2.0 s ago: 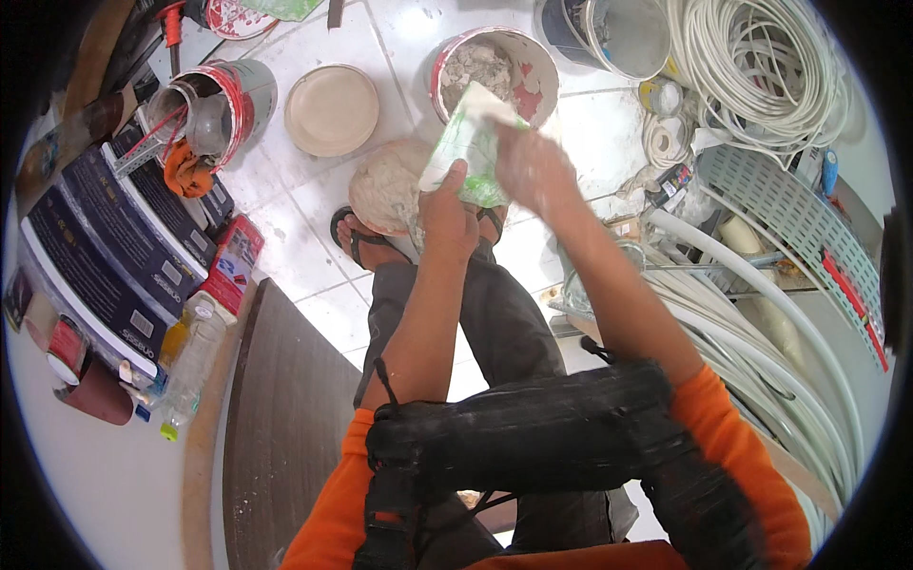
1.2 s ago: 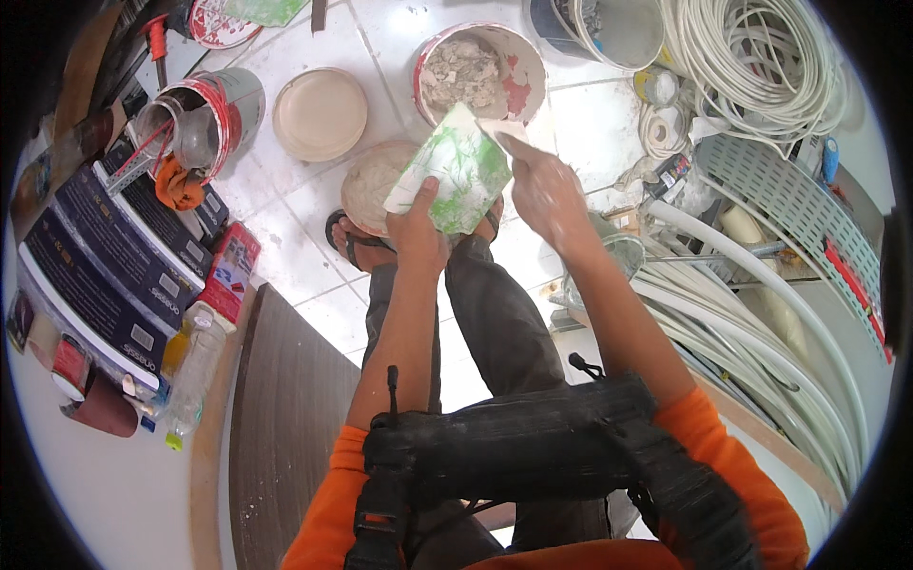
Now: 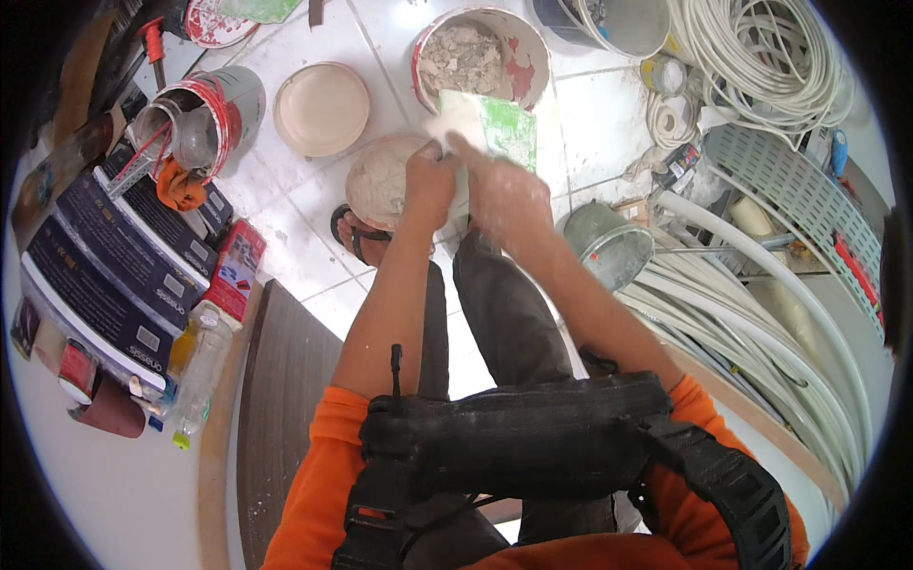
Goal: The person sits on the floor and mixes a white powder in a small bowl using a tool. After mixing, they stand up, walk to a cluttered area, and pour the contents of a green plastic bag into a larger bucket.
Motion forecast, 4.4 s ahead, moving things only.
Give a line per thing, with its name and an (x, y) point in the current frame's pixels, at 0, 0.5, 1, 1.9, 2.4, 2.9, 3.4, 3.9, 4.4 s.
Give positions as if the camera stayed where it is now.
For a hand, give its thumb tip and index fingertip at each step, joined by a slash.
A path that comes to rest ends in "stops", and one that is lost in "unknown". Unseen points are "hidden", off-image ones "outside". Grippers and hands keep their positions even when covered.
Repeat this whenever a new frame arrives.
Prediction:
green plastic scraper sheet: (492, 137) (465, 154) (464, 151) (446, 140) (465, 131) (468, 126) (481, 129) stops
putty knife with wooden handle: (456, 138) (510, 114) (511, 107) (496, 133) (480, 104) (478, 90) (479, 107) (484, 108) (572, 121)
left hand: (456, 149)/(455, 140) (454, 140)/(451, 135) (453, 141)/(448, 133) (456, 156)/(442, 135) (453, 137)/(441, 125) (453, 130)/(446, 117) (464, 134)/(455, 122) (458, 136)/(448, 120) (460, 165)/(469, 123)
right hand: (481, 173)/(458, 140) (548, 142)/(502, 120) (533, 130)/(495, 104) (518, 167)/(496, 137) (524, 147)/(488, 116) (515, 130)/(479, 101) (503, 142)/(478, 108) (494, 145)/(474, 114) (558, 142)/(562, 113)

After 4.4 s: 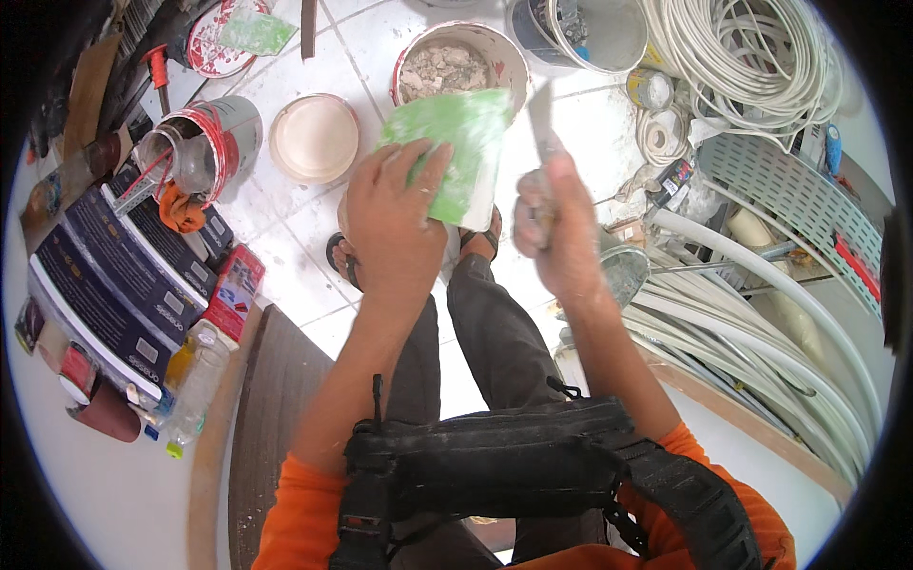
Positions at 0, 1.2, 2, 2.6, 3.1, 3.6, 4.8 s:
green plastic scraper sheet: (448, 151) (377, 121) (383, 109) (401, 127) (378, 297) (345, 280) (298, 265)
putty knife with wooden handle: (545, 140) (461, 126) (456, 126) (437, 89) (473, 83) (482, 97) (476, 106)
plaster-stained white and red scraper sheet: hidden hidden hidden outside outside outside (295, 287)
left hand: (436, 191)/(441, 149) (387, 134)/(367, 123) (396, 128)/(378, 121) (423, 152)/(404, 138) (368, 310)/(360, 302) (322, 288)/(341, 291) (297, 280)/(305, 278)
right hand: (529, 162)/(538, 133) (478, 159)/(463, 133) (467, 146)/(450, 120) (448, 121)/(433, 103) (486, 115)/(476, 96) (500, 116)/(498, 99) (328, 273)/(328, 257)

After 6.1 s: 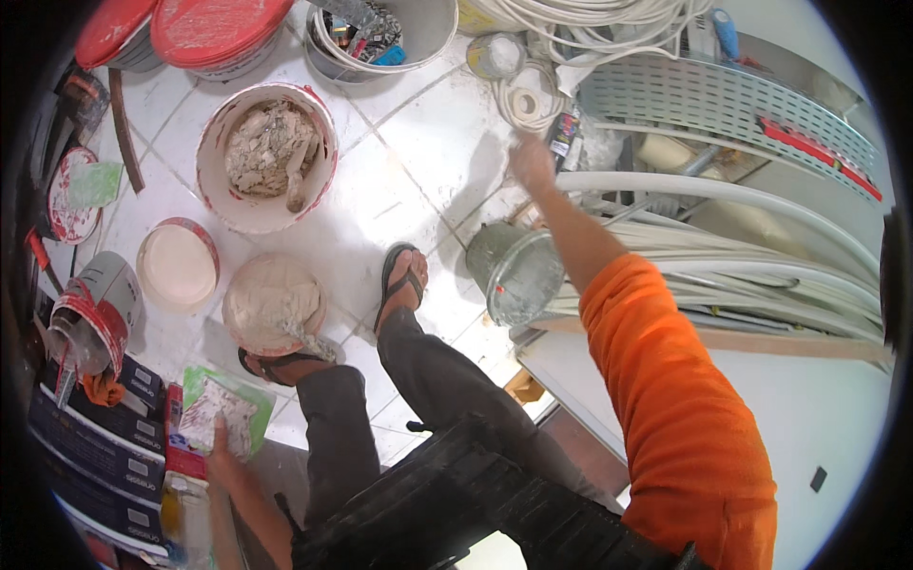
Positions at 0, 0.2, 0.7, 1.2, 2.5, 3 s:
green plastic scraper sheet: (227, 410) (207, 409) (303, 396) (309, 449) (290, 457) (343, 510)
plaster-stained white and red scraper sheet: (217, 419) (196, 417) (274, 404) hidden hidden (340, 526)
roll of white tape: (526, 104) (526, 104) (420, 217) (267, 452) (252, 477) hidden
small bowl of plaster with a tool in it: (274, 302) (274, 302) (274, 302) (274, 302) (272, 306) (299, 286)
left hand: (218, 419)/(216, 409) (201, 415)/(192, 406) (278, 407)/(269, 363) (303, 464)/(286, 447) (294, 480)/(279, 470) (351, 525)/(335, 528)
right hand: (514, 149)/(517, 135) (533, 106)/(532, 104) (442, 219)/(428, 214) (277, 383)/(269, 378) (294, 313)/(294, 290) (340, 258)/(328, 247)

